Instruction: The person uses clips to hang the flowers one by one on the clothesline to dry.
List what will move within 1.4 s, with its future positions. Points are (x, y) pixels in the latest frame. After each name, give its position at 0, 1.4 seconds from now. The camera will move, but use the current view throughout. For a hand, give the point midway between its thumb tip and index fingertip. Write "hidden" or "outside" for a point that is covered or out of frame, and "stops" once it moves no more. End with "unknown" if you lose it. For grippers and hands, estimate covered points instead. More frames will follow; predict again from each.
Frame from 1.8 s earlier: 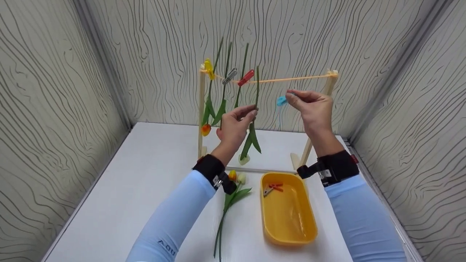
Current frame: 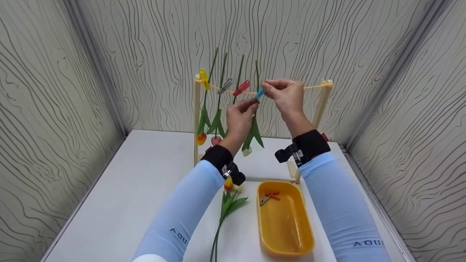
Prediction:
left hand: (263, 108) (265, 129)

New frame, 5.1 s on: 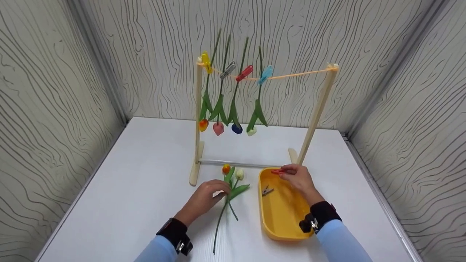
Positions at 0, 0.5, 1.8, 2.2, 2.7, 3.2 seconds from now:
orange tulip: (228, 191) (225, 177) (235, 153) (246, 141) (269, 116) (276, 101)
red clothespin: (277, 172) (281, 171) (286, 148) (290, 131) (302, 87) (298, 70)
left hand: (235, 201) (233, 185) (242, 154) (253, 141) (276, 114) (282, 98)
right hand: (287, 179) (287, 173) (296, 147) (300, 130) (314, 87) (310, 67)

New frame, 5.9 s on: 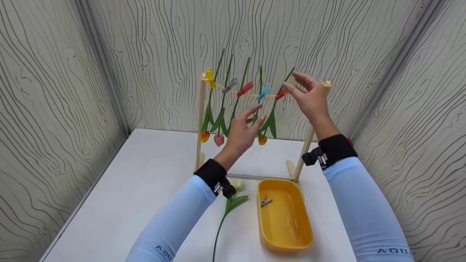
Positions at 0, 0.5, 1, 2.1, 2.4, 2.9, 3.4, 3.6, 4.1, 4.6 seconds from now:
gray clothespin: (266, 202) (266, 202) (266, 202) (266, 198) (262, 192) (253, 190) (252, 184) (251, 183) (268, 181) (274, 183)
left hand: (270, 119) (251, 155) (244, 194) (238, 222) (252, 203) (259, 196) (256, 194) (255, 195) (245, 213) (229, 230)
right hand: (294, 87) (287, 145) (273, 193) (271, 206) (266, 201) (256, 196) (254, 188) (254, 188) (272, 180) (280, 180)

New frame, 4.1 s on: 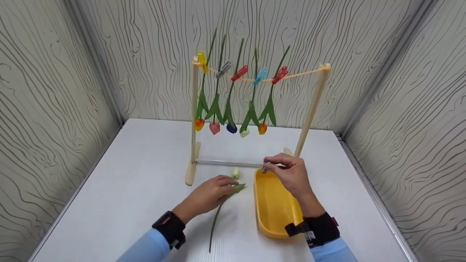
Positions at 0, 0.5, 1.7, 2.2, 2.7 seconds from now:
white tulip: (221, 205) (224, 200) (249, 169) (275, 120) (286, 99)
gray clothespin: (265, 169) (271, 170) (282, 147) (297, 106) (305, 71)
left hand: (243, 201) (227, 218) (258, 175) (281, 123) (293, 105)
right hand: (270, 168) (278, 168) (290, 146) (307, 105) (316, 68)

